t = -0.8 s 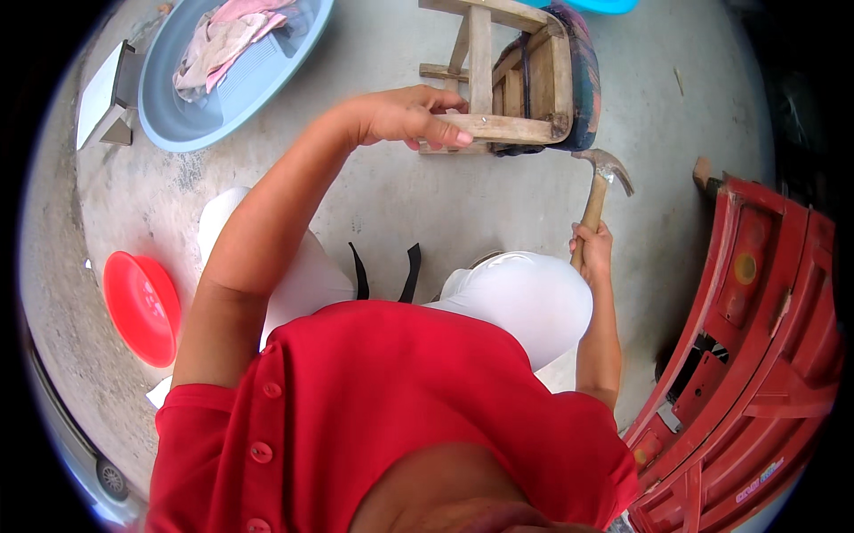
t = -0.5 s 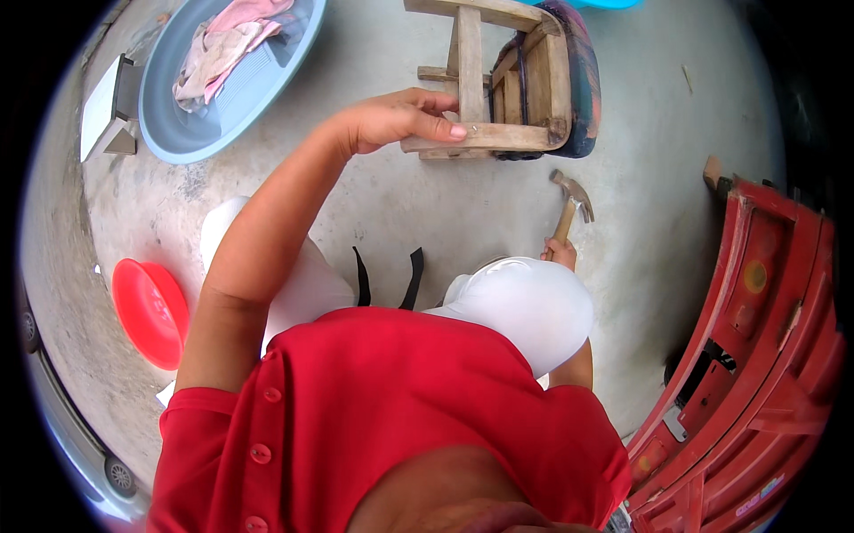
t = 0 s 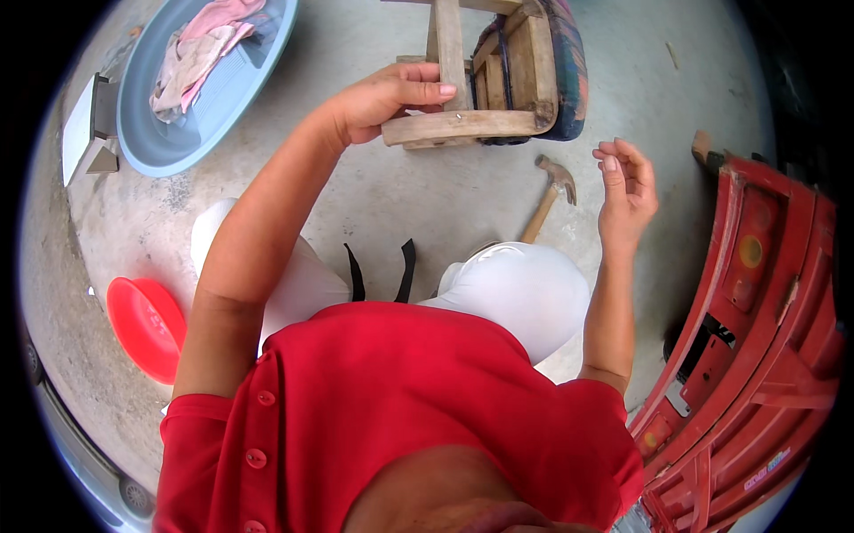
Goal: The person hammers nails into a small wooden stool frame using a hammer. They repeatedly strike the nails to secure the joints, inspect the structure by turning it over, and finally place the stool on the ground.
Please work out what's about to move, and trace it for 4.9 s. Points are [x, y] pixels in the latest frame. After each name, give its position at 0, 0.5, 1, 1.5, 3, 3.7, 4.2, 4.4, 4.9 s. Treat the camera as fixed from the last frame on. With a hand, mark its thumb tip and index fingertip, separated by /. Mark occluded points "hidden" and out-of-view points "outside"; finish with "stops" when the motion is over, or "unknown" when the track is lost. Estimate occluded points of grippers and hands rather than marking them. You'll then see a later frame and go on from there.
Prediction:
small wooden stool with patterned cushion: [496, 72] [490, 61] [517, 90] [533, 98] [526, 101] [529, 83] [522, 85] [522, 83] [497, 100]
left hand: [454, 92]/[465, 86] [418, 51]/[427, 63] [368, 19]/[370, 21] [390, 41]/[415, 51] [367, 28]/[414, 44] [401, 54]/[410, 42] [403, 55]/[408, 39] [403, 56]/[409, 40] [408, 46]/[413, 45]
right hand: [606, 158]/[613, 141] [458, 140]/[462, 78] [625, 71]/[652, 64] [653, 102]/[658, 100] [699, 155]/[664, 128] [692, 161]/[655, 125] [681, 160]/[634, 120] [676, 160]/[631, 121] [663, 154]/[624, 127]

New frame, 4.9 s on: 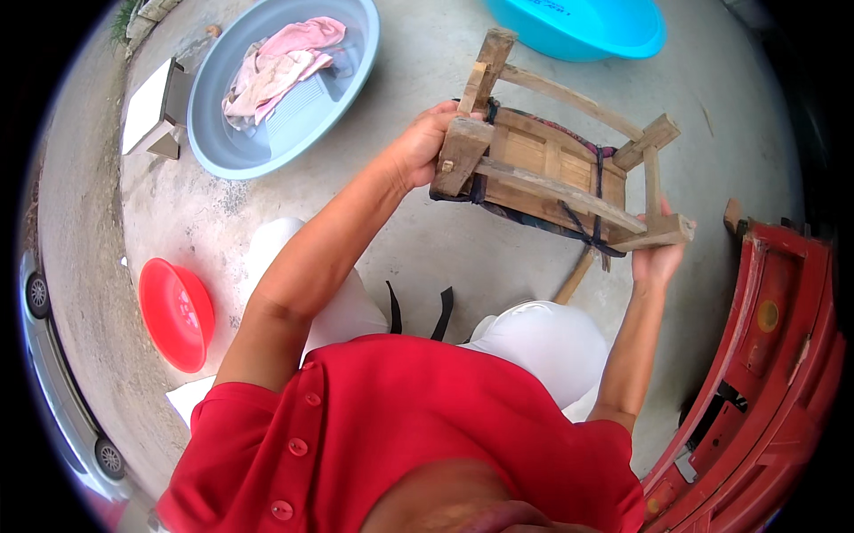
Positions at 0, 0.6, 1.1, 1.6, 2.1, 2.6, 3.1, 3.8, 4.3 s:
small wooden stool with patterned cushion: [547, 167] [526, 203] [523, 211] [531, 188] [528, 140] [506, 177] [496, 175] [500, 184] [494, 175]
left hand: [476, 109]/[479, 108] [449, 104]/[473, 142] [447, 114]/[455, 129] [438, 93]/[440, 110] [443, 114]/[439, 118] [429, 112]/[417, 124] [443, 105]/[425, 113] [465, 127]/[442, 134] [466, 120]/[450, 122]
right hand: [691, 223]/[657, 197] [636, 200]/[619, 203] [596, 150]/[594, 175] [644, 204]/[630, 205] [599, 163]/[591, 170] [563, 241]/[552, 237] [596, 209]/[586, 208] [591, 213]/[601, 213] [549, 201]/[576, 179]

